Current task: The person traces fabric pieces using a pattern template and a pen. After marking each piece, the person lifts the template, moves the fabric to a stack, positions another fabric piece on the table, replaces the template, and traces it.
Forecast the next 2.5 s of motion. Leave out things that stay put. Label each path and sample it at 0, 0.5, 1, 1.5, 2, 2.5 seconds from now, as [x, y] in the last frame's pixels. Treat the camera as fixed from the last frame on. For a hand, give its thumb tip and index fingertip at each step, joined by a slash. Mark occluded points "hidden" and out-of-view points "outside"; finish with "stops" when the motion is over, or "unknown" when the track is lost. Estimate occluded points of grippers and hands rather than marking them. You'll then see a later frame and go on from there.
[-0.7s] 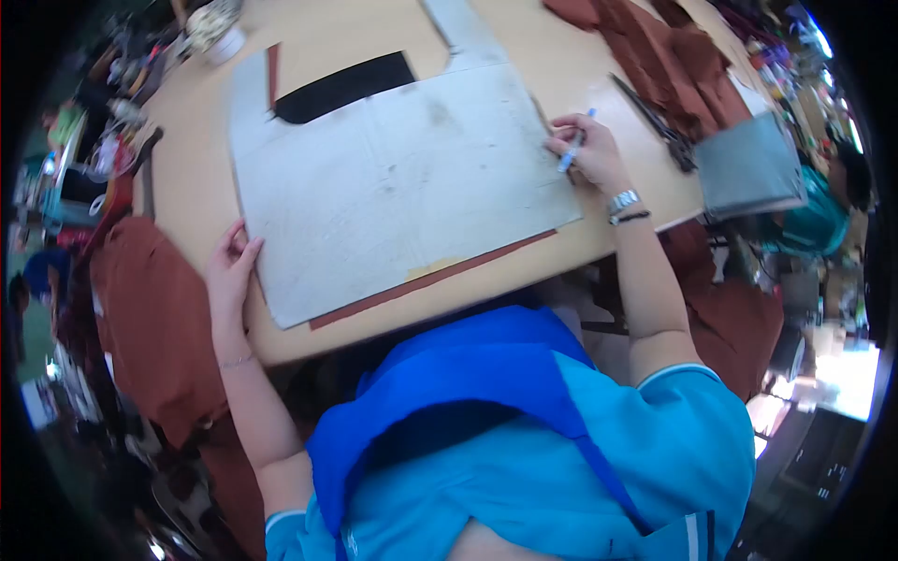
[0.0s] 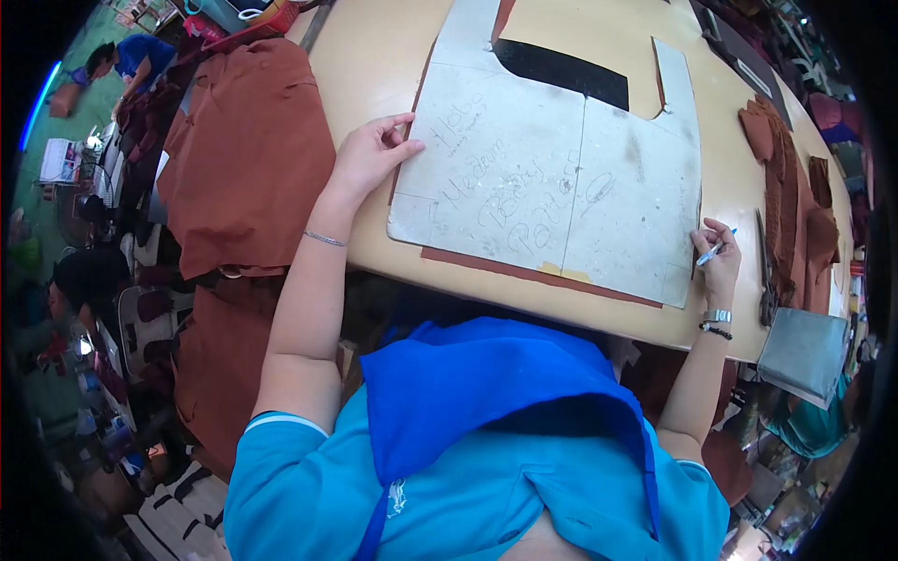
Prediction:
blue ballpoint pen: [716, 248] [714, 249] [709, 173] [636, 107] [627, 114] [634, 108]
left hand: [421, 146]/[413, 120] [419, 149]/[410, 122] [561, 112]/[564, 83] [561, 123]/[565, 94] [549, 124]/[546, 98] [558, 156]/[541, 101]
right hand: [694, 232]/[704, 220] [694, 232]/[703, 220] [712, 145]/[684, 136] [607, 97]/[610, 101] [599, 106]/[603, 108] [607, 96]/[604, 89]

